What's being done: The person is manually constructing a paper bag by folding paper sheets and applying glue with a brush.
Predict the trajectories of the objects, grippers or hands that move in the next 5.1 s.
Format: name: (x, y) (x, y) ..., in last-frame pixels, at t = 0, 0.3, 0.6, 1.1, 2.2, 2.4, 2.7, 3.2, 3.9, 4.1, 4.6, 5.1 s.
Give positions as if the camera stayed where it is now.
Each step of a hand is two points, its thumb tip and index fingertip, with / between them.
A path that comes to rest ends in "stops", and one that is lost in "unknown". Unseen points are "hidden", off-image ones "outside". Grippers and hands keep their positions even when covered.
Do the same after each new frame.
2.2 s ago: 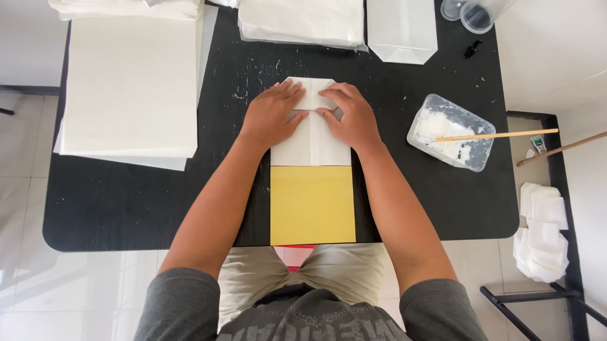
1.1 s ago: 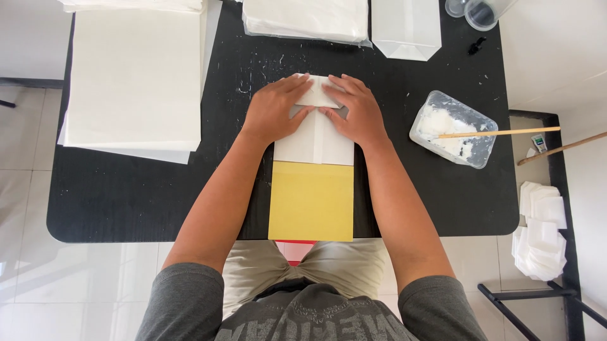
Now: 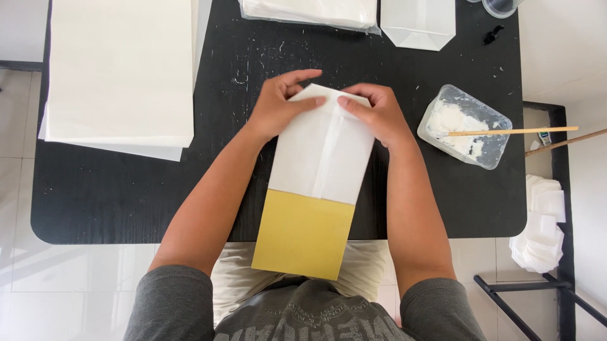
white folded paper bag: (323, 144) (336, 132) (397, 64) (351, 45) (451, 40) (505, 2) (422, 12) (415, 17) (413, 5) stops
yellow cardboard template: (311, 201) (312, 190) (314, 93) (267, 33) (240, 30) (242, 28) (242, 31) (247, 34) (255, 31) (285, 35) (353, 97) (306, 137)
left hand: (321, 97)/(319, 73) (313, 81)/(325, 68) (277, 74)/(293, 53) (235, 54)/(227, 38) (170, 43)/(188, 34) (176, 47)/(187, 44) (177, 49)/(188, 45) (186, 51)/(190, 45) (196, 51)/(204, 46) (236, 67)/(236, 52) (290, 114)/(294, 72) (176, 138)/(167, 104)
right hand: (340, 96)/(341, 93) (365, 89)/(366, 100) (446, 58)/(423, 36) (410, 62)/(412, 75) (513, 61)/(521, 65) (532, 23)/(535, 13) (445, 18)/(453, 9) (421, 30)/(434, 29) (389, 36)/(388, 45) (363, 79)/(351, 81) (395, 88)/(391, 77) (346, 111)/(369, 82)

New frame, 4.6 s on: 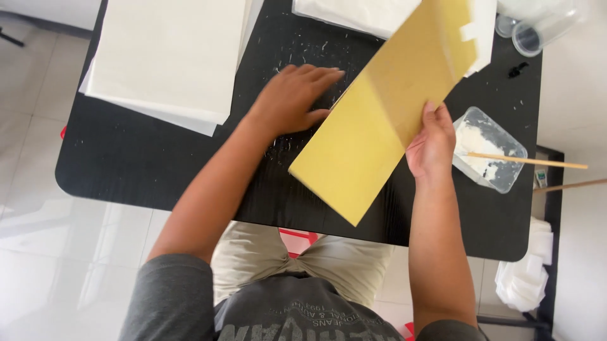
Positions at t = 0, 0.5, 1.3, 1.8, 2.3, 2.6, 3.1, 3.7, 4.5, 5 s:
yellow cardboard template: (389, 106) (337, 138) stops
white paper sheet: (166, 45) (166, 45) (170, 54) (169, 51) (173, 53) (172, 52) (169, 42) (158, 31) (165, 34) (166, 41)
left hand: (328, 112)/(340, 72) (216, 116)/(213, 83) (205, 99)/(209, 84) (205, 90)/(203, 67) (203, 70)/(195, 51) (208, 76)/(196, 60) (204, 91)/(202, 77) (211, 95)/(199, 74) (191, 76)/(191, 72) (221, 99)/(213, 79)
right hand: (430, 103)/(427, 93) (380, 117)/(405, 94) (380, 122)/(393, 101) (379, 122)/(392, 102) (378, 122)/(392, 102) (376, 122)/(388, 100) (234, 112)/(226, 88) (230, 103)/(221, 82) (229, 107)/(218, 83) (208, 77)/(200, 58)

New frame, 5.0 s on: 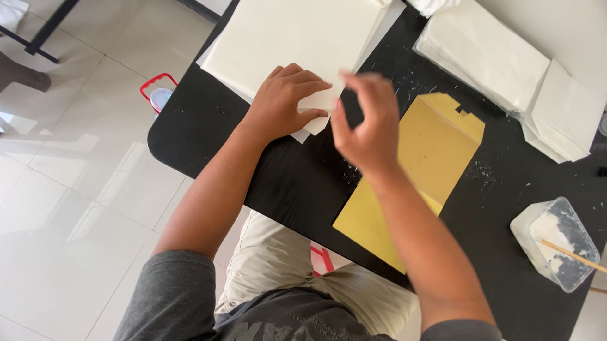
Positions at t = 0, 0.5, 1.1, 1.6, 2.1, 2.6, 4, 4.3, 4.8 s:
yellow cardboard template: (414, 180) (414, 180) (414, 180) (414, 180) (414, 180) (414, 180) (400, 212) (383, 150) (343, 140)
white paper sheet: (292, 40) (288, 27) (278, 18) (324, 94) (489, 175) (477, 177) (447, 150) (450, 155) (444, 149)
left hand: (325, 111)/(326, 91) (312, 98)/(325, 93) (294, 73)/(314, 71) (286, 133)/(296, 117) (396, 85)/(412, 82) (437, 74)/(406, 93) (416, 89)/(415, 86) (407, 54)/(409, 55) (371, 28)/(368, 25)
right hand: (340, 95)/(341, 74) outside outside (352, 156)/(354, 108) (606, 218)/outside (587, 190)/outside (467, 173)/(479, 153) stops

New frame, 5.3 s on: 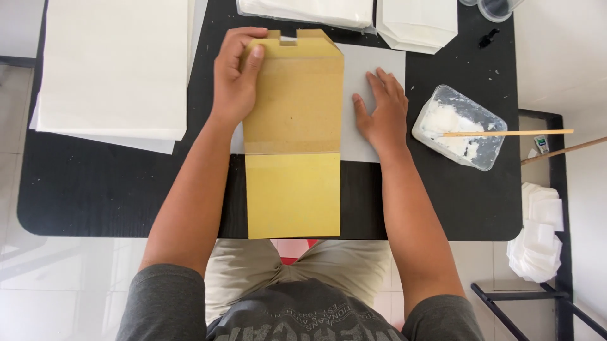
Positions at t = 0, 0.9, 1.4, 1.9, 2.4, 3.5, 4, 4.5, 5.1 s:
yellow cardboard template: (293, 140) (304, 142) (308, 144) stops
white paper sheet: (349, 102) (310, 91) stops
left hand: (257, 44)/(262, 51) (287, 61)/(290, 55) (287, 63)/(290, 59) (284, 66)/(291, 60) (286, 64)/(293, 62) (287, 61)/(292, 61) (288, 64)/(295, 57) (323, 94)/(323, 76) (328, 109)/(319, 73)

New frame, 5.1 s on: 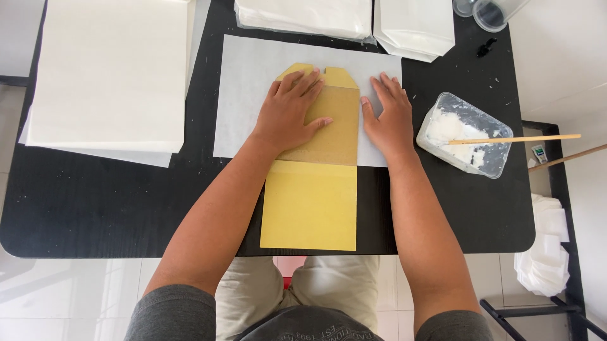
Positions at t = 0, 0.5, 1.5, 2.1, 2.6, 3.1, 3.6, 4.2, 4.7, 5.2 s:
left hand: (331, 120)/(321, 85) (330, 120)/(322, 81) (320, 118)/(313, 74) (325, 126)/(314, 77) (325, 125)/(315, 76) (325, 127)/(314, 78) (325, 127)/(314, 79) (325, 130)/(312, 80) (298, 105)/(310, 81) (323, 119)/(313, 81)
right hand: (364, 101)/(372, 82) (369, 102)/(380, 80) (369, 102)/(380, 80) (369, 102)/(380, 80) (370, 101)/(381, 80) (370, 102)/(384, 79) (375, 101)/(394, 76) (345, 98)/(341, 54) (317, 108)/(315, 65) (327, 155)/(346, 116)

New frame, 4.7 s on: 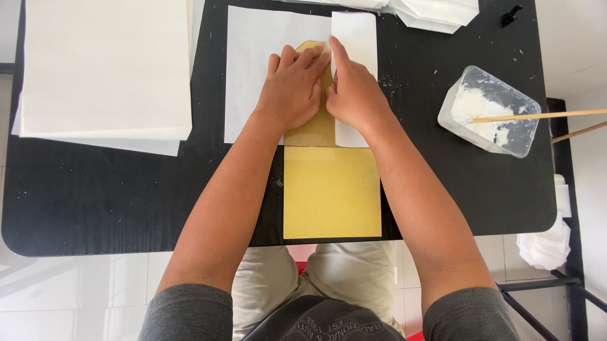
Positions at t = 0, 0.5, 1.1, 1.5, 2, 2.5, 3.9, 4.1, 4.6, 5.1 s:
yellow cardboard template: (328, 140) (327, 140) (343, 153) (341, 154) (339, 153) (343, 159) (342, 154) (346, 152) (346, 146) (344, 151)
white paper sheet: (318, 79) (322, 77) (335, 90) (338, 89) (334, 90) (336, 89) (336, 89) (340, 90) (338, 83) (333, 85)
left hand: (314, 82)/(326, 54) (339, 97)/(329, 55) (351, 113)/(353, 70) (384, 155)/(392, 122) (402, 78)/(393, 36) (388, 136)/(397, 102) (387, 121)/(390, 80) (365, 156)/(373, 123) (358, 156)/(369, 124) (352, 142)/(340, 139)
right hand: (336, 85)/(332, 36) (348, 136)/(368, 92) (372, 174)/(386, 150) (370, 174)/(382, 151) (375, 174)/(386, 152) (373, 174)/(387, 149) (372, 173)/(385, 150) (373, 172)/(387, 149) (374, 91)/(380, 59) (355, 76)/(363, 42)

